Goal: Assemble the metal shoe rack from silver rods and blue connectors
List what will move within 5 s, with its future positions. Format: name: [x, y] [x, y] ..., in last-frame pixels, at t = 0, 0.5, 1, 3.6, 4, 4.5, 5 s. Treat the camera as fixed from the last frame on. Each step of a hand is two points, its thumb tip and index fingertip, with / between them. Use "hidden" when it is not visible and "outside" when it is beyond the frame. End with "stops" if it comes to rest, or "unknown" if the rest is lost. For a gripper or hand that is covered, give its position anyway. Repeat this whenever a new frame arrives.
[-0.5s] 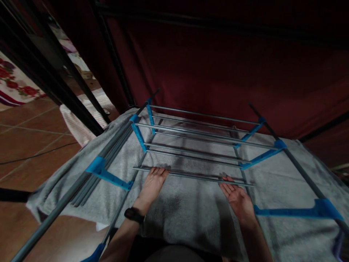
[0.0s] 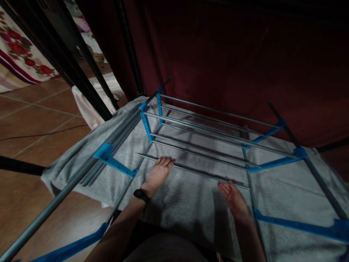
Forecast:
silver metal rod: [191, 170] [190, 170] [185, 168] [192, 163] [191, 163] [192, 162] [197, 163]
left hand: [168, 167]/[175, 162] [171, 169]/[178, 164] [169, 169]/[177, 163] [171, 164]/[181, 163] [174, 165]/[179, 163] [179, 165]/[186, 164] [183, 164]/[189, 161]
right hand: [229, 181]/[226, 184] [230, 183]/[228, 184] [231, 181]/[229, 184] [254, 171]/[249, 171] [248, 171]/[245, 175] [250, 168]/[246, 169] [238, 170]/[238, 172]

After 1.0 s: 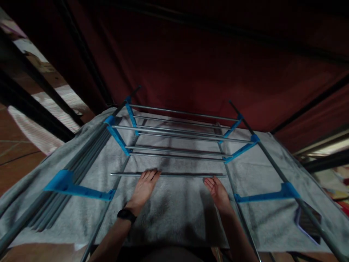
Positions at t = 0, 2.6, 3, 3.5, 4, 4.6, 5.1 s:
silver metal rod: [169, 175] [175, 168] [174, 169] [174, 167] [179, 167] [192, 161] [188, 158]
left hand: [153, 180]/[160, 172] [154, 174]/[164, 171] [157, 174]/[162, 172] [161, 173]/[169, 170] [166, 171]/[172, 167] [147, 168]/[149, 159] [141, 168]/[143, 161]
right hand: [213, 176]/[212, 179] [228, 162]/[225, 163] [224, 164]/[223, 167] [224, 161]/[222, 162] [215, 165]/[216, 167] [222, 164]/[222, 165] [219, 163]/[219, 164]

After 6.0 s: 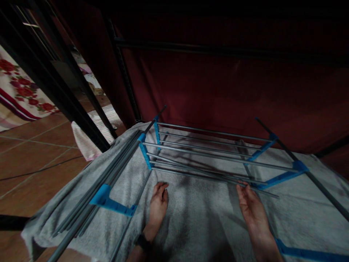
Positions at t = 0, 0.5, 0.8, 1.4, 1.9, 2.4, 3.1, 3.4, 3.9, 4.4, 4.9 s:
silver metal rod: [209, 175] [211, 174] [213, 173] [203, 169] [198, 166] [198, 164] [196, 165] [206, 167] [215, 168] stops
right hand: [247, 188]/[247, 188] [248, 188]/[249, 187] [248, 186]/[250, 186] [248, 179]/[245, 180] [250, 173]/[249, 176] [253, 171]/[250, 173] [251, 172]/[249, 175] [246, 177]/[248, 181] [249, 176]/[253, 180] stops

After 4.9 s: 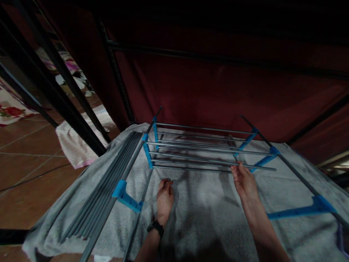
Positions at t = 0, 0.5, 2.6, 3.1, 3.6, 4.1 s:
silver metal rod: [210, 161] [199, 158] [197, 159] [206, 159] [216, 160] [218, 159]
right hand: [238, 164]/[241, 167] [237, 161]/[238, 165] [232, 157]/[231, 159] [231, 163]/[232, 165] [227, 162]/[226, 161] [227, 159]/[226, 159]

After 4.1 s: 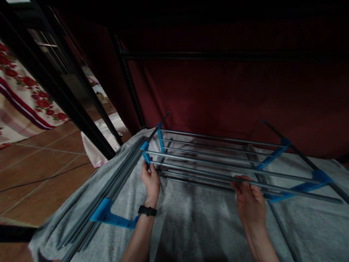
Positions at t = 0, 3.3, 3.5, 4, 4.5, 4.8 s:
silver metal rod: [232, 179] [209, 173] [208, 172] [207, 172] stops
partly assembled shoe rack with blue connectors: [210, 179] [220, 183] [221, 182] [220, 181] [219, 180] [216, 182]
left hand: [152, 163]/[149, 158] [298, 188]/[287, 187] [293, 186]/[287, 186] [290, 186]/[287, 188] [290, 186]/[286, 186] [284, 187]/[284, 181]
right hand: [244, 181]/[242, 179] [292, 187]/[288, 184] [292, 189]/[289, 180] [290, 188]/[287, 178] [289, 189]/[286, 179] [286, 188]/[284, 180]

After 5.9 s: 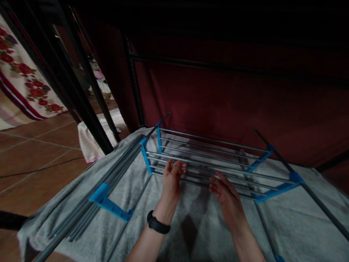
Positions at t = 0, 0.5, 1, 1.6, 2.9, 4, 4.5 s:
silver metal rod: [207, 173] [209, 171] [210, 172] [210, 172] [201, 167] [205, 168] [208, 172]
left hand: [179, 164]/[174, 160] [171, 163]/[166, 156] [148, 153]/[141, 145] [148, 149]/[148, 145] unknown
right hand: [218, 182]/[218, 174] [219, 166]/[217, 165] [217, 166]/[216, 166] [217, 166]/[216, 169] [221, 163]/[217, 163] [223, 162]/[218, 164] [222, 161]/[218, 166]

